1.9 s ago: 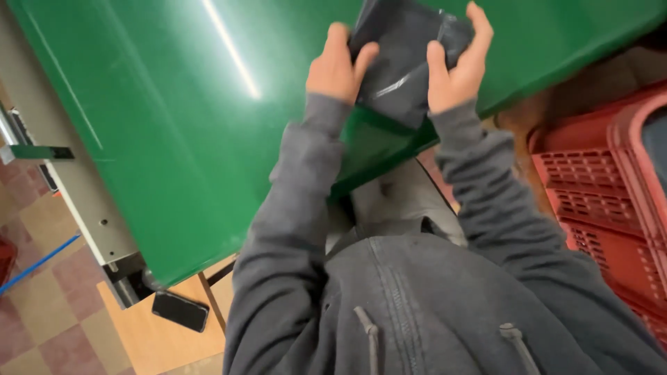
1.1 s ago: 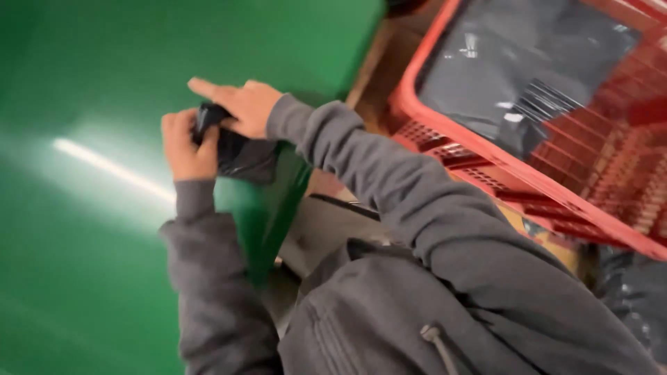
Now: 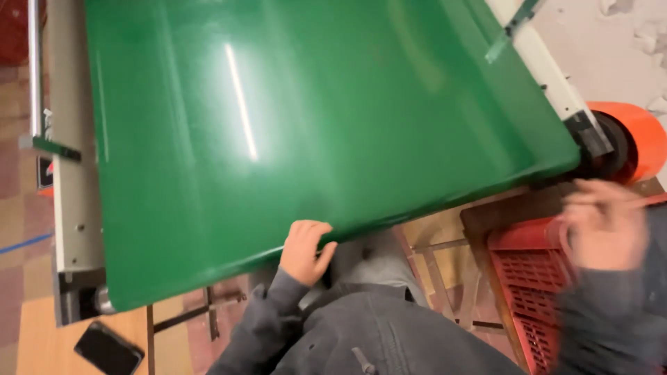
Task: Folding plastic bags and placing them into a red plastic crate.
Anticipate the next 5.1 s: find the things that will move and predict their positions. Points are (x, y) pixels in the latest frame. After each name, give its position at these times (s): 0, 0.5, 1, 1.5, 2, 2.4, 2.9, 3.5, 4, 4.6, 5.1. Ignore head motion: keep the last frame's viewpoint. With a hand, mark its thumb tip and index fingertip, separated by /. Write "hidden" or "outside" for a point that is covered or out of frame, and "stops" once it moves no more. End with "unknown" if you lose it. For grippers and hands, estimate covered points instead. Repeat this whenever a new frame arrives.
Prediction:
dark gray plastic bag: hidden (332, 65) (361, 166) (323, 186) (326, 163) (320, 166) (308, 181) (315, 185) (360, 203) (363, 196) (365, 187)
left hand: (333, 245)/(330, 229) (343, 261)/(338, 230) (352, 236)/(352, 230) (281, 234)/(287, 219) (256, 156)/(251, 153) (259, 154)/(239, 144) (219, 163)/(260, 167) (288, 233)/(279, 225) (320, 180)/(333, 209) (326, 189)/(316, 192) (325, 185)/(317, 184)
right hand: (581, 215)/(591, 188) (423, 214)/(421, 214) (421, 232)/(423, 225) (442, 193)/(443, 174) (365, 116)/(372, 106) (345, 116)/(346, 96) (354, 159)/(346, 156) (373, 190)/(362, 183) (359, 246)/(350, 246) (400, 213)/(398, 212) (322, 215)/(315, 191)

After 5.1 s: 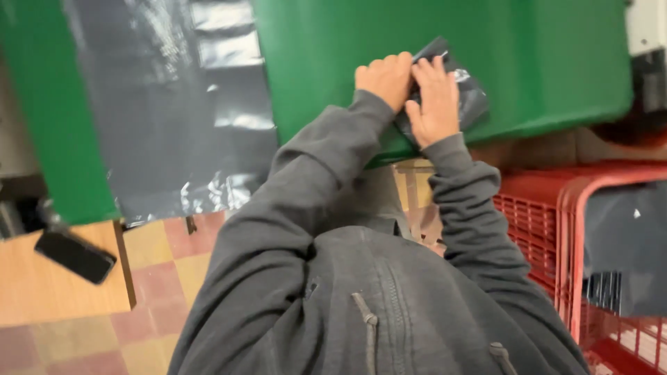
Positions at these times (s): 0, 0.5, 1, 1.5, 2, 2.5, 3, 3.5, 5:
dark gray plastic bag: (453, 92) (451, 104) (459, 111) (459, 111) (459, 111) (459, 111) (459, 111) (459, 111) (465, 81)
dark gray plastic bag: (175, 104) (171, 108) (216, 95) (284, 62) (295, 57) (283, 61) (271, 65) (304, 82) (458, 74)
left hand: (408, 70)/(399, 64) (283, 201)/(256, 166) (128, 181)/(125, 161) (178, 17)/(176, 23) (207, 30)/(189, 25) (153, 5)/(226, 28) (222, 121)/(182, 81) (270, 75)/(276, 102) (445, 30)/(426, 25)
right hand: (407, 104)/(413, 69) (361, 144)/(371, 91) (263, 166)/(252, 158) (360, 23)/(368, 11) outside (326, 13)/outside (342, 88)/(328, 76) (308, 138)/(297, 130) (486, 89)/(533, 75)

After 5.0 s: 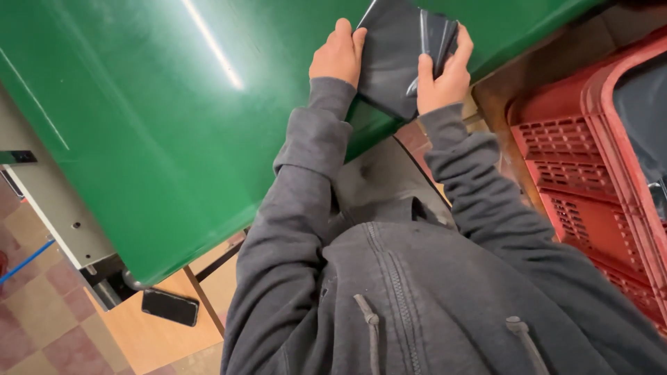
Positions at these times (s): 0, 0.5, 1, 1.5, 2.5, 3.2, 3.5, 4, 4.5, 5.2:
dark gray plastic bag: (409, 63) (402, 52) (404, 96) outside outside outside stops
dark gray plastic bag: (402, 57) (399, 49) (390, 88) outside outside outside stops
left hand: (362, 32)/(345, 37) (388, 70)/(361, 30) (396, 57)/(378, 35) (530, 150)/(561, 123) (466, 109)/(474, 100) (412, 124)/(416, 109) (388, 157)/(386, 150) (350, 207)/(347, 205) (329, 206)/(325, 201) (379, 208)/(362, 186)
right hand: (430, 61)/(463, 26) (371, 93)/(392, 47) (399, 95)/(436, 44) outside (608, 268)/(588, 275) outside outside (401, 123)/(405, 119) (458, 123)/(462, 115) (472, 138)/(481, 129)

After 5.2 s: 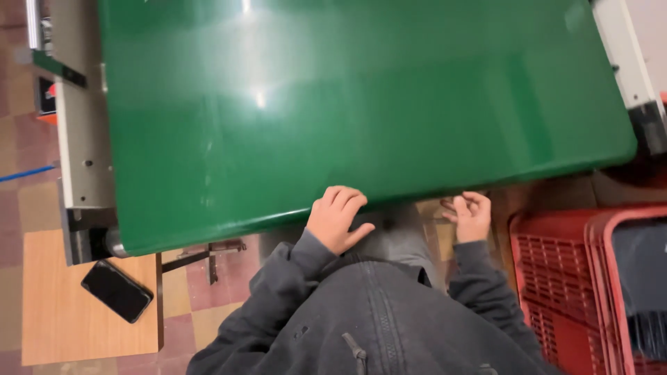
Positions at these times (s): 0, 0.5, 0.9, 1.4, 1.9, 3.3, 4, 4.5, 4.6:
dark gray plastic bag: hidden (427, 107) (428, 154) (404, 93) (398, 83) (412, 113) (388, 165) (379, 170) (382, 165)
left hand: (373, 225)/(364, 200) (408, 205)/(398, 155) (395, 240)/(410, 223) (338, 41)/(339, 59) (334, 91)/(329, 85) (329, 105)/(332, 100) (357, 201)/(350, 175) (344, 145)/(358, 174) (354, 159)/(348, 167)
right hand: (459, 198)/(468, 194) (465, 196)/(458, 190) (491, 238)/(495, 225) (479, 71)/(486, 61) (468, 61)/(474, 55) (487, 125)/(474, 117) (409, 165)/(408, 130) (415, 193)/(412, 187) (415, 170)/(416, 169)

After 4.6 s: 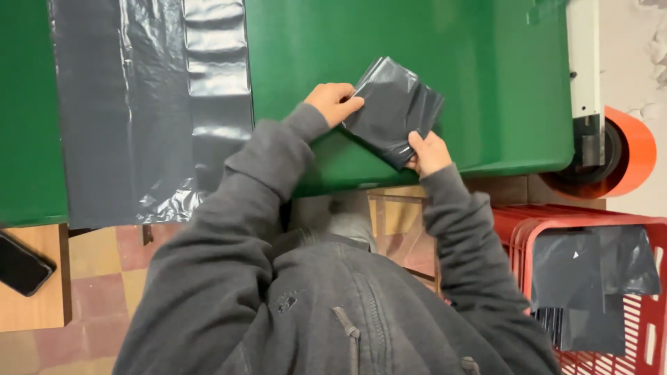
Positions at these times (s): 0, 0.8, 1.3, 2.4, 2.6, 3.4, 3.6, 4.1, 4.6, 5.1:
dark gray plastic bag: (393, 110) (343, 83) (343, 83) (343, 83) (343, 83) (343, 83) (343, 83) (343, 83) (343, 83) (414, 78)
dark gray plastic bag: (153, 106) (153, 106) (79, 97) (223, 29) (224, 28) (210, 33) (194, 24) (200, 63) (237, 62) (405, 78)
left hand: (361, 97)/(349, 105) (287, 163)/(271, 118) (65, 143)/(57, 129) (172, 66)/(165, 68) (165, 66)/(158, 67) outside/(141, 8) (154, 64)/(113, 18) (196, 78)/(199, 96) (214, 44)/(192, 31) (370, 53)/(361, 46)
right hand: (411, 134)/(412, 134) (335, 174)/(347, 146) (200, 147)/(176, 136) outside (287, 2)/outside (298, 60)/(282, 56) (294, 69)/(276, 53) (222, 128)/(216, 119) (264, 89)/(266, 85) (432, 89)/(465, 83)

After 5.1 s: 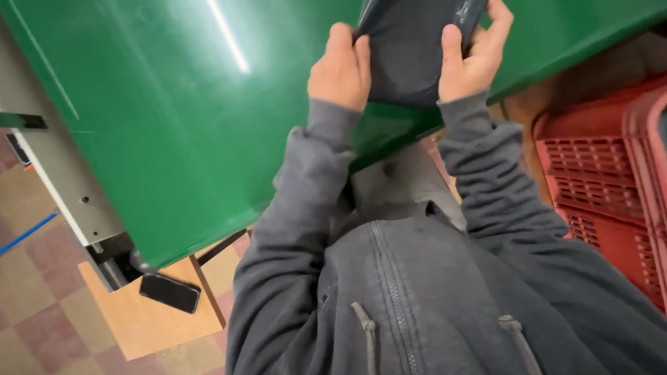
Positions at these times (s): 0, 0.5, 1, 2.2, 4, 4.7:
dark gray plastic bag: (415, 52) (424, 52) (606, 83) (639, 261) hidden hidden
dark gray plastic bag: (410, 49) (412, 54) (514, 75) (624, 257) hidden hidden
left hand: (360, 48)/(348, 47) (378, 47)/(361, 46) (487, 78)/(513, 50) (499, 100)/(518, 68) (428, 195)/(420, 175) (444, 196)/(432, 172)
right hand: (447, 35)/(483, 3) (438, 39)/(467, 5) (516, 70)/(556, 9) (632, 272)/(624, 267) unknown

